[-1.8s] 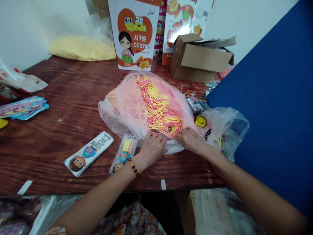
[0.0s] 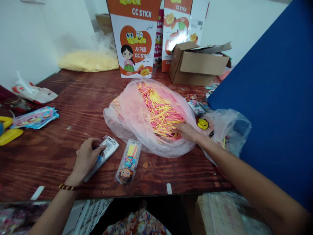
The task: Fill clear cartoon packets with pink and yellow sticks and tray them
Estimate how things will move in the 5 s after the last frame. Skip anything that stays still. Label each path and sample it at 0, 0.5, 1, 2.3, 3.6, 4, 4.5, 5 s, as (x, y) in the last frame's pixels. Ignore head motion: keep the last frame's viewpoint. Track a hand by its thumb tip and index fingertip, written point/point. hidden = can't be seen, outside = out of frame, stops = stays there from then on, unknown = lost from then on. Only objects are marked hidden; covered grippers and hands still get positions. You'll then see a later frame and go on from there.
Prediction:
clear cartoon packet: (102, 156) (97, 158) (95, 158) (124, 172) (133, 165) (135, 164) (135, 156) (130, 153)
bunch of pink and yellow sticks: hidden (175, 123) (171, 130) (171, 131) (157, 131) (148, 140) (144, 147) (139, 146)
left hand: (104, 144)/(101, 143) (100, 142)/(99, 142) (99, 140)/(97, 141) (131, 148)/(127, 151) (140, 153)/(137, 162) (141, 148)/(143, 152) (141, 145)/(143, 145) (133, 143)/(138, 141)
right hand: (174, 129)/(175, 133) (172, 125)/(171, 127) (172, 134)/(170, 134) (168, 130)/(167, 128) (152, 128)/(151, 127) (146, 136)/(140, 134) (143, 132)/(135, 132) (137, 133)/(128, 131)

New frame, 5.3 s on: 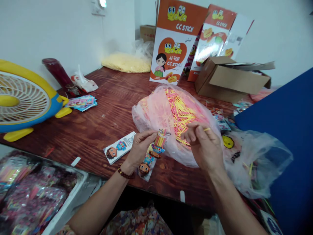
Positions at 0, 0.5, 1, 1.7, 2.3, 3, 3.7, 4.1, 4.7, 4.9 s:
clear cartoon packet: (158, 144) (160, 149) (163, 145) (157, 153) (154, 158) stops
clear cartoon packet: (121, 147) (121, 147) (121, 147) (121, 147) (121, 147) (121, 147) (128, 144) stops
bunch of pink and yellow sticks: (160, 140) (160, 145) (162, 141) (156, 145) (151, 149) stops
left hand: (158, 137)/(161, 136) (160, 138)/(164, 137) (158, 137)/(161, 135) (160, 150)/(159, 148) (150, 151)/(151, 142) (130, 136)/(127, 132) (130, 138)/(128, 134) (131, 138)/(129, 134) unknown
right hand: (194, 128)/(185, 127) (169, 142)/(168, 145) (170, 140)/(170, 144) (164, 142)/(163, 145) (174, 141)/(171, 140) (200, 144)/(197, 144) (197, 145)/(195, 146) (198, 146)/(197, 147) (195, 139)/(195, 143) (193, 139)/(195, 143)

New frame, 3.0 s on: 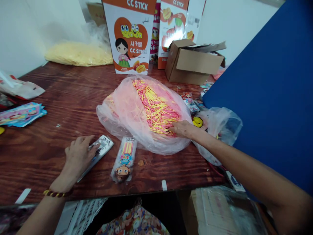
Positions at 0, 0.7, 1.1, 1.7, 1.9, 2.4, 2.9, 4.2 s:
clear cartoon packet: (98, 153) (99, 152) (98, 153) (97, 154) (96, 155) (91, 157) (87, 156) (123, 162)
right hand: (175, 130)/(172, 131) (172, 133)/(171, 133) (173, 133)/(173, 134) (169, 127)/(171, 130) (168, 128)/(170, 131) (167, 124)/(171, 126) (166, 124)/(172, 125) (163, 123)/(163, 121)

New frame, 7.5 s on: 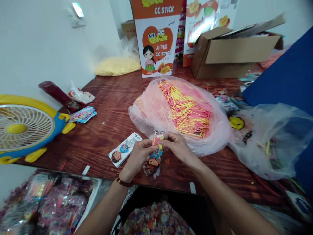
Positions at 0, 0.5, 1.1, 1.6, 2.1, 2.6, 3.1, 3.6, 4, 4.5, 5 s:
clear cartoon packet: (156, 150) (154, 156) (154, 157) (151, 154) (154, 153) (154, 155) (154, 154) (153, 154) (153, 154) (154, 152) (151, 154)
bunch of pink and yellow sticks: (157, 141) (157, 146) (156, 149) (153, 145) (156, 146) (156, 147) (157, 146) (155, 146) (154, 146) (155, 147) (153, 144)
single yellow stick: hidden hidden hidden hidden (169, 127) (160, 136) (159, 147) hidden hidden hidden hidden
left hand: (160, 146)/(160, 144) (160, 149)/(159, 150) (158, 149)/(157, 150) (156, 149)/(154, 144) (158, 153)/(158, 148) (159, 154)/(159, 148) (157, 151)/(157, 147) unknown
right hand: (159, 139)/(164, 142) (158, 135)/(159, 140) (163, 134)/(160, 136) (181, 124)/(181, 126) (173, 118)/(173, 114) (162, 128)/(164, 123) (163, 135)/(161, 138) (199, 126)/(196, 128) (195, 132)/(195, 135) (194, 133)/(193, 134) (196, 130)/(195, 133)

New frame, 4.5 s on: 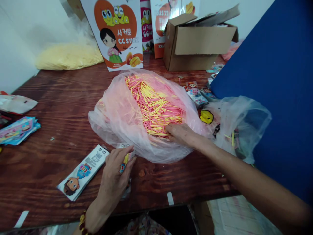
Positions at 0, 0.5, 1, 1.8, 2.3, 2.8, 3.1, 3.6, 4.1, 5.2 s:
clear cartoon packet: (125, 166) (120, 176) stops
clear cartoon packet: (84, 172) (84, 172) (84, 172) (94, 162) (93, 165) (87, 169) (85, 170) (80, 172) (82, 173) (125, 171)
bunch of pink and yellow sticks: hidden hidden hidden hidden hidden (160, 121) (164, 122) (161, 127) (162, 125) (153, 128)
single thin stick: hidden (168, 136) (234, 139) hidden hidden hidden hidden hidden hidden hidden
left hand: (133, 159)/(134, 148) (134, 155)/(138, 148) (121, 165)/(122, 156) (94, 157)/(93, 152) (96, 155)/(93, 152) (94, 151)/(94, 154) (87, 151)/(91, 151) (84, 151)/(85, 152) (87, 153)/(86, 155) (126, 157)/(127, 167)
right hand: (169, 135)/(168, 135) (170, 132)/(169, 135) (236, 131)/(232, 127) (156, 131)/(157, 130) (153, 130)/(155, 129) (157, 124)/(159, 127) (159, 126)/(160, 123) (157, 128)/(158, 128) (157, 126)/(161, 128) (144, 127)/(143, 123)

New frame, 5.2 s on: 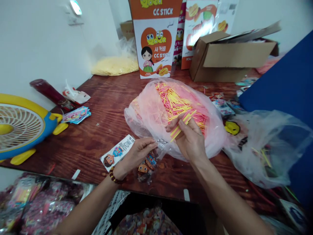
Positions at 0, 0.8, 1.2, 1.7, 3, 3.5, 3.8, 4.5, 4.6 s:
clear cartoon packet: (153, 157) (158, 153) (161, 149) (163, 144) (146, 159) stops
clear cartoon packet: (117, 152) (117, 152) (117, 152) (117, 152) (117, 152) (117, 152) (123, 147) (117, 150) (118, 150)
bunch of pink and yellow sticks: (181, 125) (174, 131) (170, 135) (167, 138) (147, 149) stops
left hand: (158, 144)/(156, 153) (162, 140)/(161, 147) (166, 137)/(166, 141) (163, 135)/(167, 135) (144, 156)/(142, 147) (121, 140)/(120, 136) (123, 141)/(121, 138) (119, 137)/(120, 138) (119, 138)/(120, 138)
right hand: (179, 121)/(178, 119) (171, 130)/(166, 129) (170, 129)/(167, 118) (173, 135)/(174, 133) (155, 143)/(155, 143) (190, 129)/(188, 129) (184, 127)/(185, 126) (190, 126)/(187, 128) (190, 127)/(187, 128)

